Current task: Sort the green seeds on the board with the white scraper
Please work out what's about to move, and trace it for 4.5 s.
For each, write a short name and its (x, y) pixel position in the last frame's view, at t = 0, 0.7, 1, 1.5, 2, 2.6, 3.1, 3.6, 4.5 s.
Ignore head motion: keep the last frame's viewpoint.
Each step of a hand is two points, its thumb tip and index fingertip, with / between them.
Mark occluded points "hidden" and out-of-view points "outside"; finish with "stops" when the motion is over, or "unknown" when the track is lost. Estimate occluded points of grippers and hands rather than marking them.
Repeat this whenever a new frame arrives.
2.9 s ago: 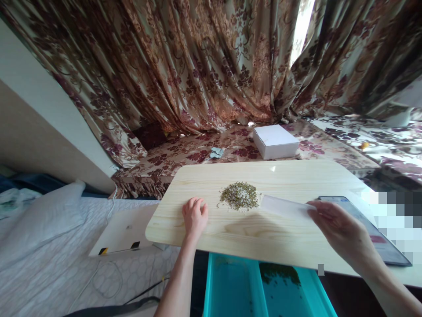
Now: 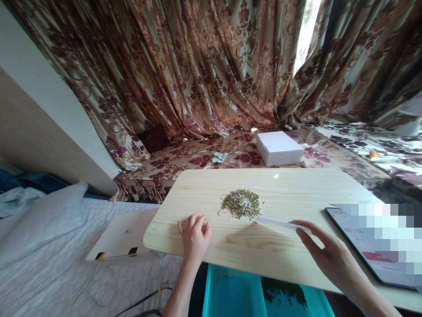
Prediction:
white plastic scraper: (280, 225) (281, 228) (277, 223) (276, 221) (271, 221) (288, 248) (304, 239) (283, 217) (287, 226)
right hand: (296, 228)/(290, 224) (297, 233)/(292, 229) (294, 226)/(289, 225) (293, 223)/(287, 219) (286, 217)/(281, 217) (301, 232)/(298, 236) (327, 242)/(319, 235) (302, 223)/(296, 220) (306, 232)/(302, 230)

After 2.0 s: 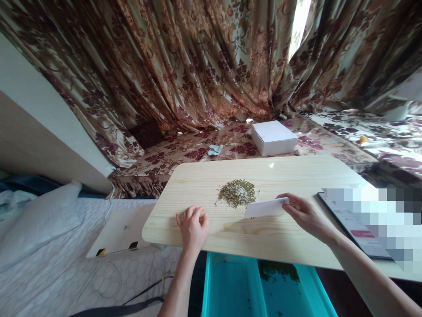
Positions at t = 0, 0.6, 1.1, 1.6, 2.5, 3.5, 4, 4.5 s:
white plastic scraper: (266, 208) (282, 232) (297, 222) (278, 203) (282, 212) (282, 214) (281, 216) (283, 217)
right hand: (280, 203)/(276, 203) (295, 216)/(291, 220) (319, 224)/(311, 218) (296, 208)/(290, 205) (300, 216)/(296, 214) (299, 217)/(294, 213) (298, 216)/(293, 214) (301, 219)/(294, 216)

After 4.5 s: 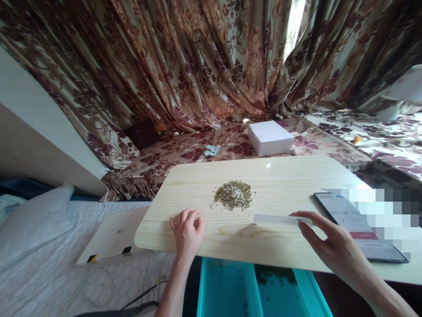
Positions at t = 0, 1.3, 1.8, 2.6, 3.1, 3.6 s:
white plastic scraper: (280, 220) (276, 221) (266, 219) (260, 222) (278, 248) (295, 222)
right hand: (297, 222)/(291, 219) (294, 221)/(288, 217) (283, 215)/(277, 214) (272, 209)/(268, 212) (288, 223)/(281, 227) (320, 232)/(312, 223)

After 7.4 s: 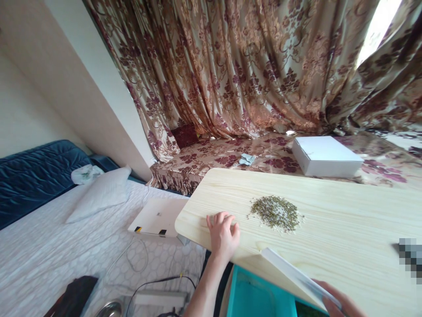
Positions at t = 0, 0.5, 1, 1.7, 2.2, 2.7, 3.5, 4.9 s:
white plastic scraper: hidden hidden (297, 276) (289, 268) (316, 266) (344, 263) (329, 252) (317, 265)

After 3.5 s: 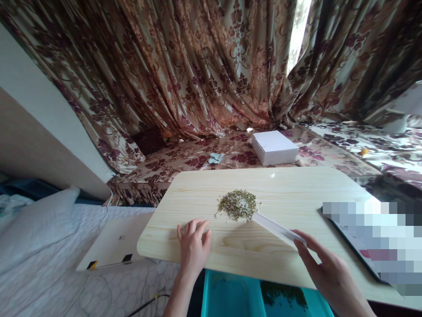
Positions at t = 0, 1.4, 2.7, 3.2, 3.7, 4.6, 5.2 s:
white plastic scraper: (276, 230) (268, 244) hidden (257, 249) (262, 261) (275, 219) (282, 225)
right hand: (296, 243)/(288, 232) (290, 259)/(281, 248) unknown

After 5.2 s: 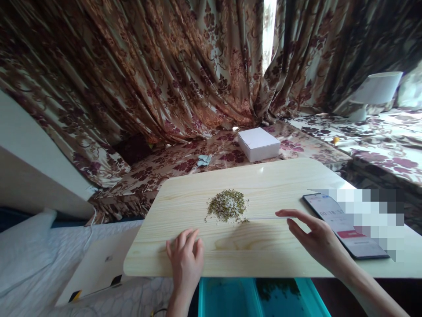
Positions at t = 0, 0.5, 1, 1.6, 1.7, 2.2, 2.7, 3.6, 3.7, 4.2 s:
white plastic scraper: (267, 219) (268, 219) (267, 220) (267, 221) (263, 219) (268, 228) (287, 267) (267, 217) stops

